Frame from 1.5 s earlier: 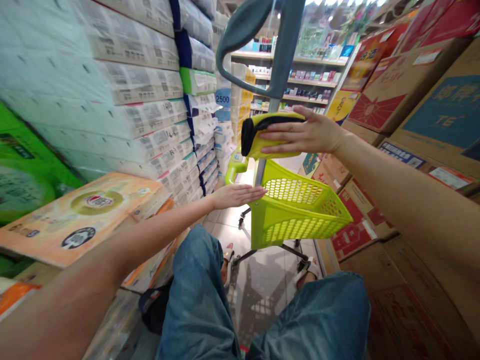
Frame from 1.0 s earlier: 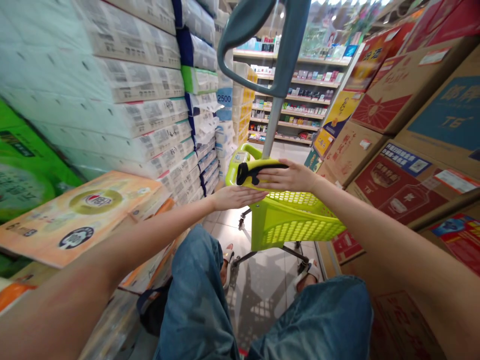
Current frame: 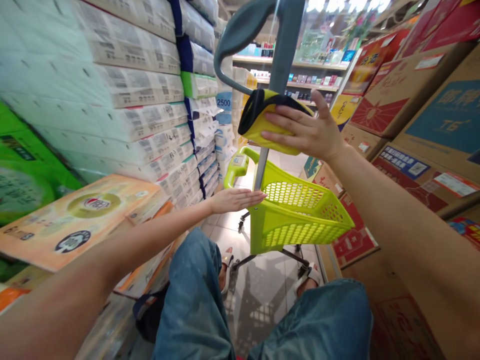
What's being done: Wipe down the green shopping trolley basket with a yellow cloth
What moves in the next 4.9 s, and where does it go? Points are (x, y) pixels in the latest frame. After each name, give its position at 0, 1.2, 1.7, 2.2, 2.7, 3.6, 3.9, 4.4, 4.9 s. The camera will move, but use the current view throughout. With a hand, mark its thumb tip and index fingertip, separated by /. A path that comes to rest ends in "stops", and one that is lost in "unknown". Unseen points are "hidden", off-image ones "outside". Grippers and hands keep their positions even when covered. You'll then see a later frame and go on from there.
yellow cloth with black trim: (274, 120) (265, 148) (258, 175) (260, 173) (266, 148) (264, 169) (267, 140) (271, 124) (273, 122)
green shopping trolley: (289, 208) (291, 214) (286, 219) (286, 219) (288, 216) (291, 214) stops
right hand: (282, 138)/(266, 129) (281, 155)/(257, 159) (272, 186)/(250, 191) (273, 183)/(253, 186) (278, 164)/(256, 162) (281, 176)/(258, 182) (280, 157)/(257, 153) (286, 135)/(261, 130) (290, 136)/(264, 128)

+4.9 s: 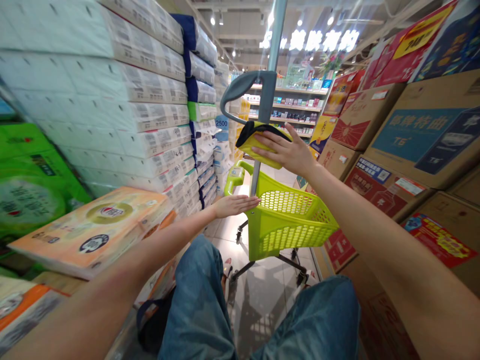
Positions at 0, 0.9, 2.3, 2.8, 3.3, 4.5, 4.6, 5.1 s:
yellow cloth with black trim: (262, 142) (261, 211) (275, 229) (278, 230) (250, 218) (253, 221) (262, 223) (250, 219)
green shopping trolley: (281, 213) (279, 209) (260, 211) stops
left hand: (241, 205)/(259, 208) (250, 218)/(259, 203) (231, 222)/(235, 207) (229, 221)/(237, 207) (230, 219)/(239, 205) (233, 224)/(241, 208) stops
right hand: (275, 151)/(255, 147) (262, 222)/(260, 202) (279, 243)/(273, 222) (281, 244)/(275, 222) (251, 234)/(246, 210) (255, 238)/(249, 213) (266, 241)/(259, 217) (250, 236)/(248, 211)

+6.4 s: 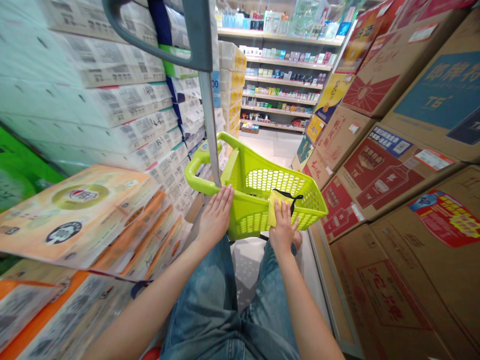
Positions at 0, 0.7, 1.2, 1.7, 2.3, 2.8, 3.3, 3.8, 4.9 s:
yellow cloth with black trim: (278, 208) (278, 208) (249, 200) (255, 202) (282, 207) (269, 205) (243, 199) (279, 207) (244, 200)
right hand: (277, 226)/(276, 201) (279, 226)/(275, 202) (253, 219)/(246, 194) (255, 222)/(253, 194) (278, 224)/(279, 201) (272, 225)/(267, 200) (245, 216)/(239, 190) (276, 226)/(276, 201) (244, 219)/(238, 193)

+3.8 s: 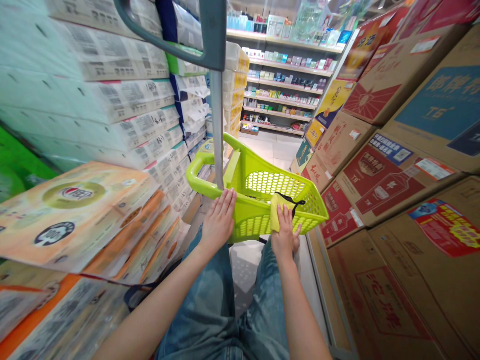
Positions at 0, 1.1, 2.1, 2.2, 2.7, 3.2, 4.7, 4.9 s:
yellow cloth with black trim: (281, 211) (246, 202) (273, 211) (277, 212) (259, 206) (244, 201) (245, 202) (253, 205)
right hand: (278, 231)/(279, 205) (246, 222)/(241, 195) (274, 231)/(270, 206) (276, 231)/(274, 206) (262, 226)/(257, 201) (243, 220)/(240, 192) (245, 222)/(241, 194) (256, 226)/(251, 199)

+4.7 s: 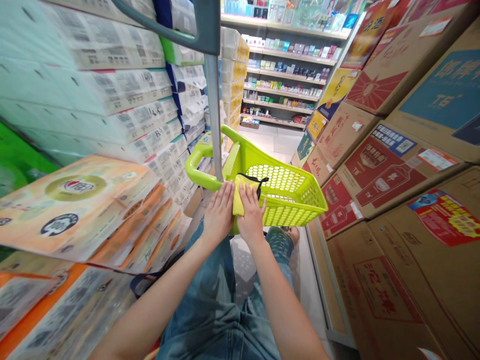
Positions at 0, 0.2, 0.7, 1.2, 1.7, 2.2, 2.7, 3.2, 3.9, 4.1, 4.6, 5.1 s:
yellow cloth with black trim: (245, 194) (253, 197) (245, 196) (281, 204) (253, 198) (258, 198) (285, 205) (248, 197) (242, 194) (257, 198) (249, 195) (282, 203)
right hand: (245, 214)/(240, 186) (256, 218)/(250, 191) (248, 215)/(244, 187) (279, 221)/(277, 198) (256, 217)/(250, 192) (258, 216)/(256, 190) (283, 222)/(282, 199) (249, 217)/(244, 190) (242, 211)/(239, 186) (259, 218)/(255, 192) (247, 211)/(248, 186) (277, 216)/(281, 195)

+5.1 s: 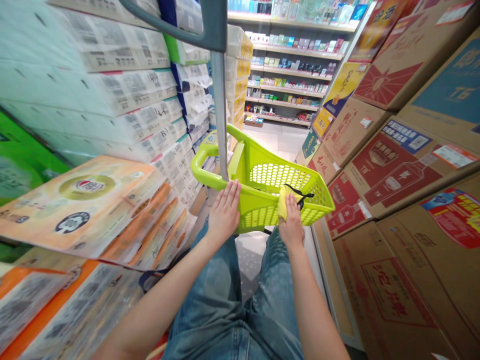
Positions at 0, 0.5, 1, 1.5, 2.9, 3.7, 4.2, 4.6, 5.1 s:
yellow cloth with black trim: (287, 202) (255, 196) (259, 196) (282, 202) (257, 195) (255, 195) (258, 195) (278, 201) (248, 193)
right hand: (281, 215)/(286, 194) (254, 214)/(252, 187) (256, 210)/(257, 186) (279, 218)/(279, 194) (255, 215)/(254, 187) (253, 213)/(251, 188) (255, 209)/(254, 185) (276, 218)/(276, 194) (243, 208)/(242, 183)

